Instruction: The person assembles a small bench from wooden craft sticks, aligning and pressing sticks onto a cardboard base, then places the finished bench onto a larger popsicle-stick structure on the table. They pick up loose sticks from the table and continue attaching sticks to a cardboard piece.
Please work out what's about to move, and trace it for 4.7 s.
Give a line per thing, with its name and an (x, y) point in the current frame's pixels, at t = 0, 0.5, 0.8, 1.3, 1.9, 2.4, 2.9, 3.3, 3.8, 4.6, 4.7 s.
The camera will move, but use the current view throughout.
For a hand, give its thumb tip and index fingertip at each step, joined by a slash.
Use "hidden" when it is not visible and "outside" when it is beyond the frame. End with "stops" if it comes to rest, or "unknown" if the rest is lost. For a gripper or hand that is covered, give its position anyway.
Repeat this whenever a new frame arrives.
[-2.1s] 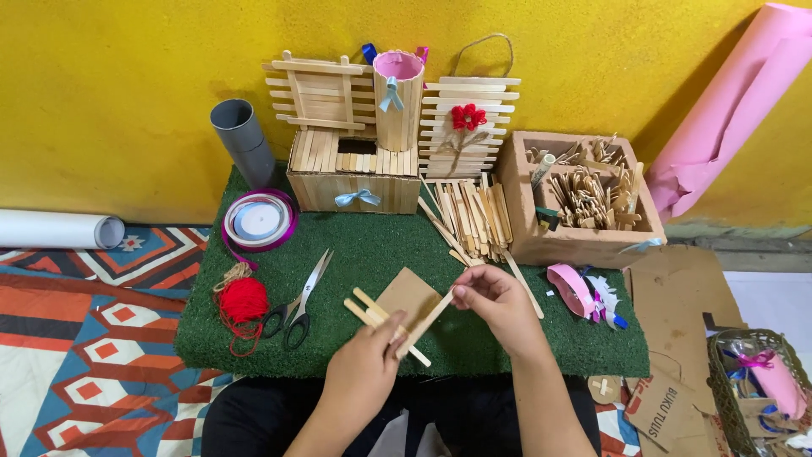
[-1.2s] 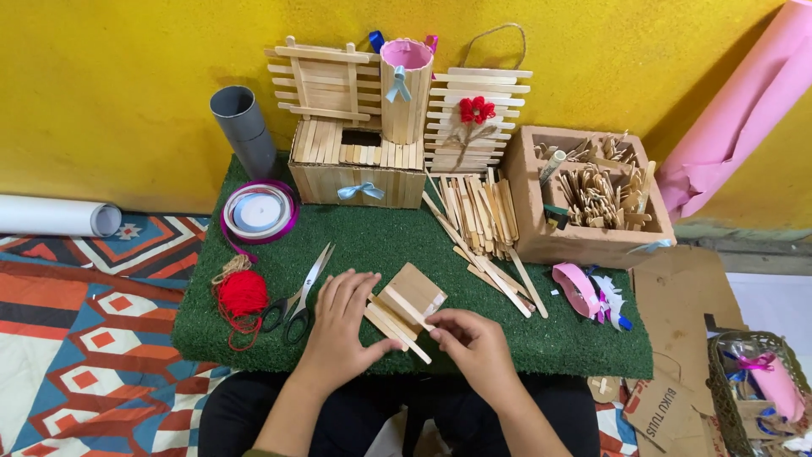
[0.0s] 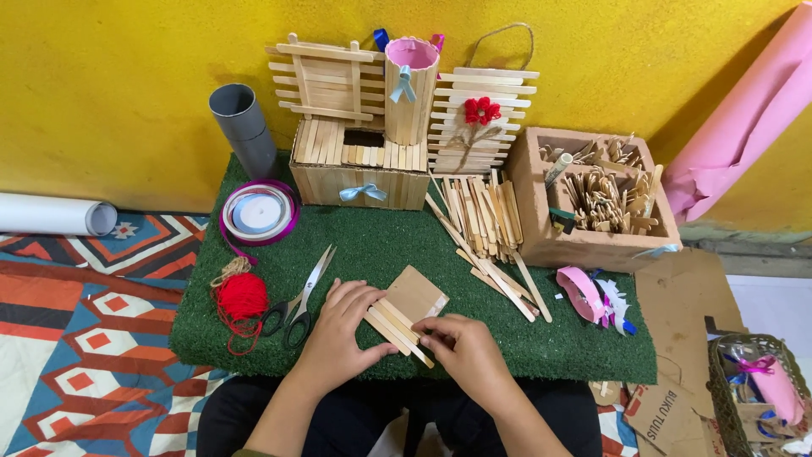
cardboard piece with attached craft sticks: (407, 306) (407, 306) (407, 306) (407, 306) (410, 303) (413, 304) (417, 314) (408, 322) stops
wooden craft stick: (405, 322) (406, 323) (408, 322) (407, 323) (405, 319) (416, 327) (408, 326) (391, 332) stops
left hand: (398, 353)/(386, 294) (399, 353)/(387, 301) (398, 353)/(388, 300) (396, 351)/(390, 302) (405, 358)/(390, 302) (408, 376)/(399, 307) (398, 356)/(399, 309) (397, 351)/(400, 311) (391, 356)/(393, 297) (389, 357)/(390, 305) (387, 355)/(388, 304)
right hand: (425, 345)/(416, 332) (427, 346)/(418, 335) (429, 352)/(419, 332) (426, 359)/(421, 333) (418, 352)/(408, 324) (451, 317)/(441, 290) (460, 339)/(450, 310) (434, 354)/(418, 324) (552, 298)/(551, 292) (533, 304)/(535, 299) (535, 304)/(535, 295)

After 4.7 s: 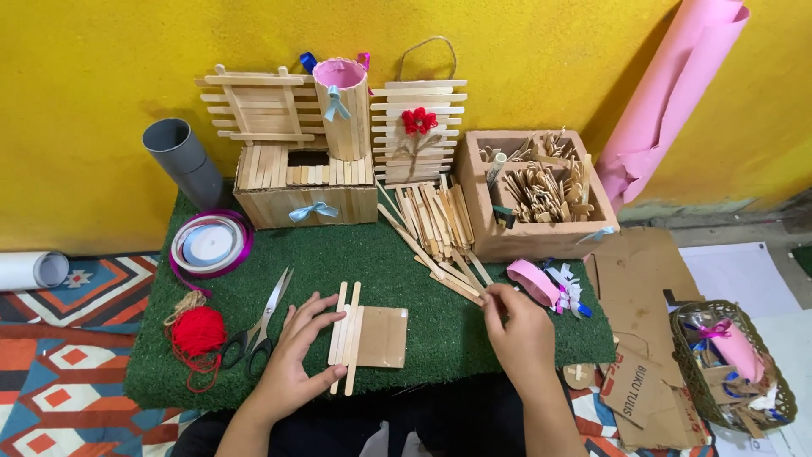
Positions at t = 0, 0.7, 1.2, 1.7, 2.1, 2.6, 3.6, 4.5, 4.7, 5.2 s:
cardboard piece with attached craft sticks: (370, 336) (367, 327) (359, 325) (357, 323) (359, 323) (359, 323) (359, 323) (359, 323) (355, 323) (353, 319)
wooden craft stick: (354, 350) (341, 332) (340, 312) (338, 311) (341, 311) (341, 311) (341, 311) (341, 311) hidden hidden
wooden craft stick: (472, 278) (466, 288) (383, 315) (366, 310) (365, 310) (366, 309) stops
left hand: (350, 371)/(348, 320) (391, 366)/(391, 335) (341, 364)/(336, 338) (348, 359)/(329, 330) (346, 360)/(336, 338) (347, 360)/(339, 340) (347, 362)/(341, 345) (354, 365)/(337, 330) (357, 366)/(337, 329) (354, 371)/(343, 335)
right hand: (489, 302)/(489, 294) (463, 328)/(461, 315) (421, 312)/(413, 312) (395, 306)/(387, 302) (391, 306)/(384, 303) (388, 304)/(384, 304) (387, 308)/(381, 301) (410, 320)/(390, 298) (380, 346)/(360, 314) (374, 344)/(362, 308)

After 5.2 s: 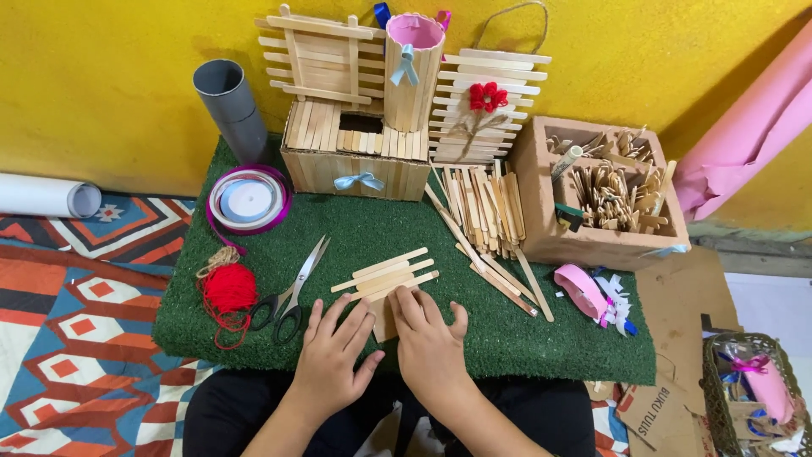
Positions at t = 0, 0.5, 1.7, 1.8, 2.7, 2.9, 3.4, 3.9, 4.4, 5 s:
cardboard piece with attached craft sticks: (387, 300) (387, 301) (397, 348) (398, 350) (440, 333) (440, 333) (441, 331) (428, 313) (431, 323) (431, 323)
wooden craft stick: (402, 286) (402, 286) (420, 348) (421, 348) (437, 323) (437, 323) (435, 316) (420, 301) (419, 304) (418, 308)
wooden craft stick: hidden hidden hidden hidden hidden hidden hidden (478, 230) (502, 264) (461, 295)
left hand: (381, 353)/(374, 314) (382, 357)/(373, 312) (380, 332)/(382, 328) (379, 332)/(381, 335) (440, 426)/(443, 380) (441, 414)/(450, 377) (438, 381)/(430, 339) (422, 346)/(408, 315) (477, 314)/(491, 268) (441, 261)/(443, 249)
right hand: (405, 329)/(398, 290) (409, 325)/(390, 289) (415, 355)/(419, 320) (410, 343)/(414, 324) (424, 281)/(397, 268) (476, 224)/(478, 222) (487, 223)/(486, 208) (497, 257)/(503, 251) (519, 277)/(515, 270) (494, 329)/(493, 318)

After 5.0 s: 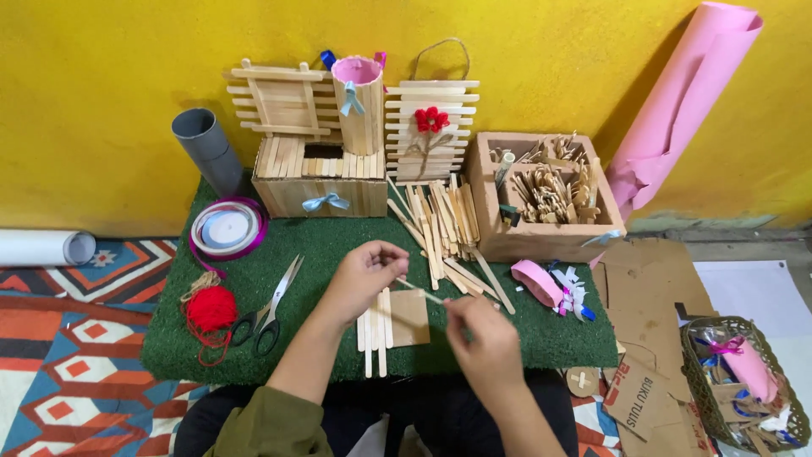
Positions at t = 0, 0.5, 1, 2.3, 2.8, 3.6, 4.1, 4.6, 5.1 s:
wooden craft stick: (422, 293) (418, 313) (408, 323) (409, 335) stops
left hand: (403, 266)/(406, 256) (381, 332)/(375, 302) (380, 313)/(383, 303) (384, 316)/(399, 297) (382, 316)/(397, 300) (389, 328)/(402, 314) (394, 332)/(403, 324) (390, 330)/(399, 327) (403, 371)/(405, 327)
right hand: (451, 320)/(448, 309) (438, 351)/(438, 345) (417, 363)/(417, 356) (412, 369)/(410, 361) (413, 375)/(405, 362) (414, 374)/(402, 348) (426, 369)/(407, 350) (425, 368)/(405, 346) (447, 337)/(425, 326)

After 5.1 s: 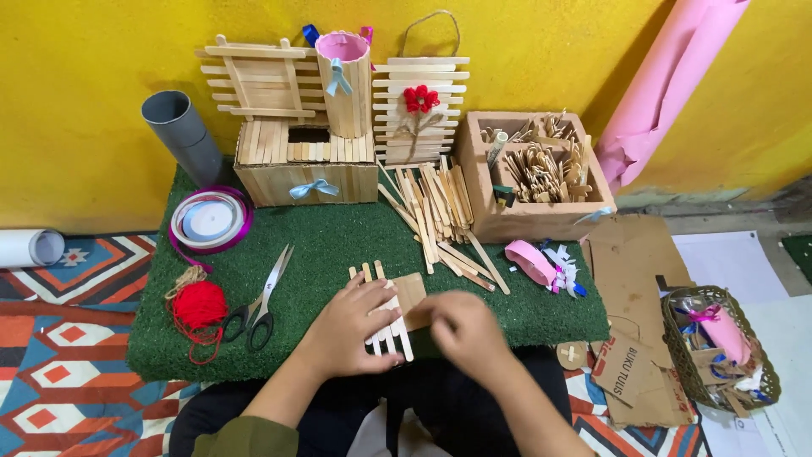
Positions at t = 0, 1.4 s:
cardboard piece with attached craft sticks: (395, 307) (343, 304)
wooden craft stick: (387, 298) (350, 294)
wooden craft stick: (401, 326) (334, 307)
left hand: (398, 359)/(398, 314) (337, 336)/(339, 308)
right hand: (442, 323)/(419, 312) (457, 264)/(453, 252)

